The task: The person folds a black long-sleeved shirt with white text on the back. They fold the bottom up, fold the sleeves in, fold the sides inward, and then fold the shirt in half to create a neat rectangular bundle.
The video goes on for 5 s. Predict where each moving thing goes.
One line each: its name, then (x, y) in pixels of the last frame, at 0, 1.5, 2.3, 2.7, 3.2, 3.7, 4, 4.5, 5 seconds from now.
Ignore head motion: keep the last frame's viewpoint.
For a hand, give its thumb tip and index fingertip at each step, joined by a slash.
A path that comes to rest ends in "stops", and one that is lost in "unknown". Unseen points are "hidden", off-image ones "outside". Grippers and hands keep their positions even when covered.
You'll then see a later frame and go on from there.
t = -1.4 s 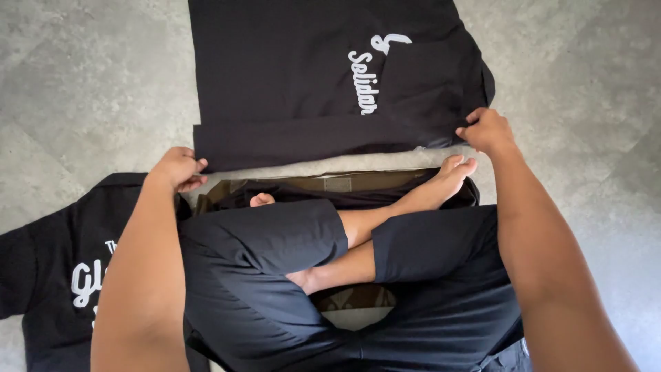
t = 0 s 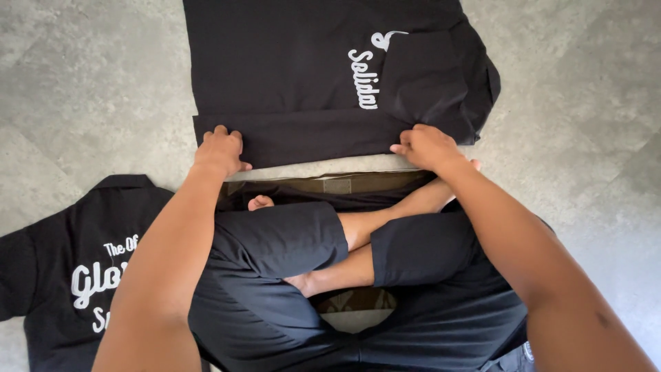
black shirt with white lettering: (336, 81) (335, 89) (335, 79) (330, 80) (322, 82) (329, 78) (326, 81) (325, 81) (330, 87)
left hand: (249, 170)/(235, 151) (326, 141)/(317, 134) (374, 75)/(376, 67) (365, 81)/(374, 96) (380, 119)/(377, 89) (378, 96)/(369, 73) (398, 120)/(382, 89) (384, 114)/(379, 89) (259, 127)/(238, 95)
right hand: (392, 147)/(406, 152) (450, 90)/(462, 88) (454, 71)/(450, 72) (457, 71)/(446, 88) (439, 99)/(439, 80) (445, 91)/(435, 88) (427, 109)/(417, 101) (391, 124)/(400, 95) (397, 129)/(406, 101)

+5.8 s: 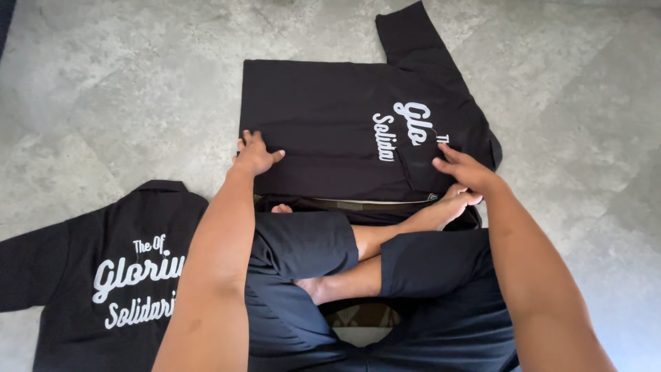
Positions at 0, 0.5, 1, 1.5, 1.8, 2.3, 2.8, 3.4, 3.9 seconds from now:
black shirt with white lettering: (364, 130) (363, 126) (363, 125) (354, 123) (355, 123) (355, 127) (358, 125) (362, 145) (364, 145)
left hand: (281, 152)/(257, 133) (292, 137)/(260, 112) (284, 144)/(266, 116) (274, 120)/(263, 111) (266, 91)/(252, 85) (256, 62)/(249, 59) (254, 79)/(254, 72) (242, 128)/(243, 127) (266, 129)/(259, 110)
right hand: (432, 159)/(441, 143) (462, 140)/(460, 140) (461, 126)/(482, 128) (449, 112)/(459, 108) (461, 79)/(465, 68) (448, 60)/(452, 58) (462, 74)/(465, 79) (470, 129)/(472, 128) (458, 124)/(466, 126)

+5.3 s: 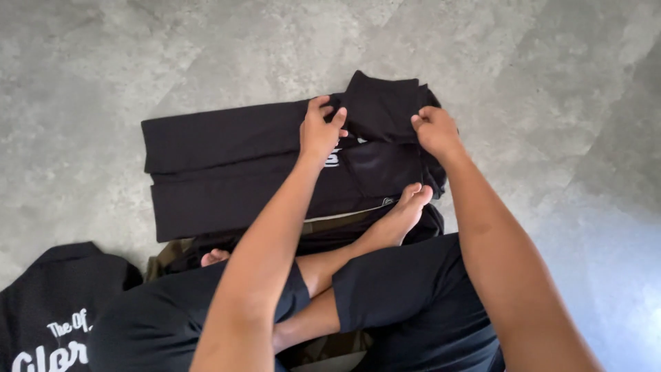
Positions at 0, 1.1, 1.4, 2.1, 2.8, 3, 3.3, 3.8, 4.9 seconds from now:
black shirt with white lettering: (294, 163) (293, 160) (294, 162) (297, 159) (301, 157) (300, 157) (297, 156) (294, 160) (358, 139)
left hand: (343, 111)/(326, 101) (339, 148)/(340, 113) (336, 144)/(330, 112) (360, 133)/(360, 110) (282, 138)/(258, 103) (211, 144)/(180, 116) (206, 145)/(176, 117) (208, 143)/(176, 115) (217, 156)/(197, 148)
right hand: (415, 118)/(418, 115) (405, 120)/(415, 126) (410, 128)/(413, 137) (356, 133)/(364, 105) (348, 145)/(360, 106) (347, 147)/(360, 106) (351, 143)/(359, 106) (367, 116)/(391, 87) (373, 148)/(380, 100)

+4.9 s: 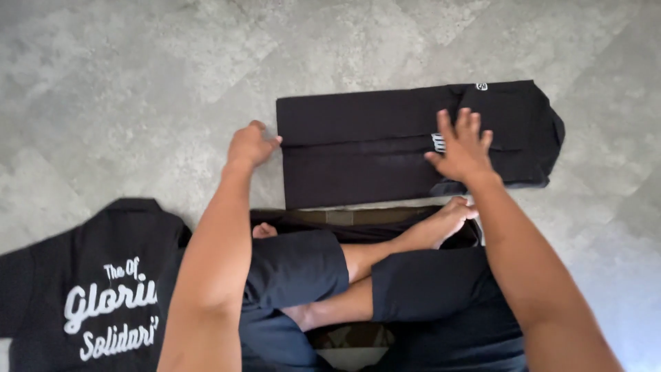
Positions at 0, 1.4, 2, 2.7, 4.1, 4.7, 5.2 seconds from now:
black shirt with white lettering: (415, 145) (417, 143) (421, 144) (424, 149) (424, 150) (426, 148) (444, 145)
left hand: (281, 141)/(263, 132) (297, 145)/(287, 130) (307, 137)/(291, 135) (319, 153)/(306, 139) (306, 153)/(295, 150) (334, 140)/(323, 140) (362, 166)/(348, 150)
right hand: (428, 155)/(442, 111) (329, 180)/(341, 145) (332, 169)/(337, 145) (331, 175)/(336, 153) (315, 181)/(326, 147) (367, 143)/(332, 144) (373, 145)/(373, 145)

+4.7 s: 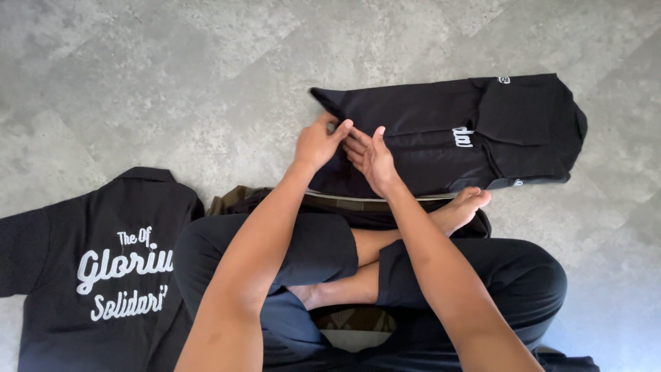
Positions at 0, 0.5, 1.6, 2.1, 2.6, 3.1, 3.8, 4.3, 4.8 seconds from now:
black shirt with white lettering: (446, 136) (464, 135) (463, 135) (461, 133) (434, 135) (434, 135) (435, 136) (420, 137) (440, 136)
left hand: (355, 121)/(341, 122) (381, 149)/(366, 133) (370, 185)/(363, 189) (361, 142)/(353, 144) (333, 136)/(325, 138) (350, 150)/(326, 132) (331, 133)/(324, 138) (320, 125)/(313, 128) (355, 111)/(361, 120)
right hand: (386, 127)/(350, 127) (389, 132)/(388, 132) (392, 136)/(428, 105) (391, 133)/(415, 111) (364, 134)/(381, 106) (367, 138)/(370, 114) (369, 131)/(371, 118) (343, 145)/(346, 119) (366, 124)/(367, 124)

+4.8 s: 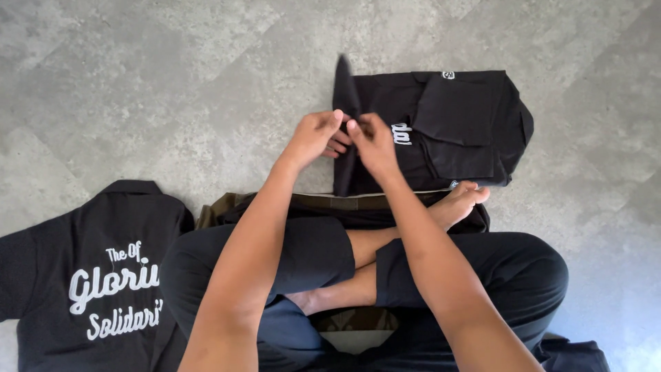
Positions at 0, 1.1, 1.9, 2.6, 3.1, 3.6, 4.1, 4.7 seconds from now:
black shirt with white lettering: (432, 130) (394, 133) (396, 131) (369, 130) (361, 129) (348, 126) (348, 122) (345, 117)
left hand: (340, 110)/(349, 118) (324, 111)/(333, 118) (343, 117)/(341, 119) (321, 103)/(335, 124) (323, 107)/(315, 115) (319, 116)/(300, 113) (340, 121)/(314, 81) (395, 119)/(388, 79)
right hand: (355, 122)/(356, 120) (372, 131)/(368, 139) (414, 126)/(419, 123) (379, 126)/(376, 131) (408, 121)/(411, 119) (382, 127)/(405, 99) (319, 175)/(339, 126) (320, 170)/(339, 127)

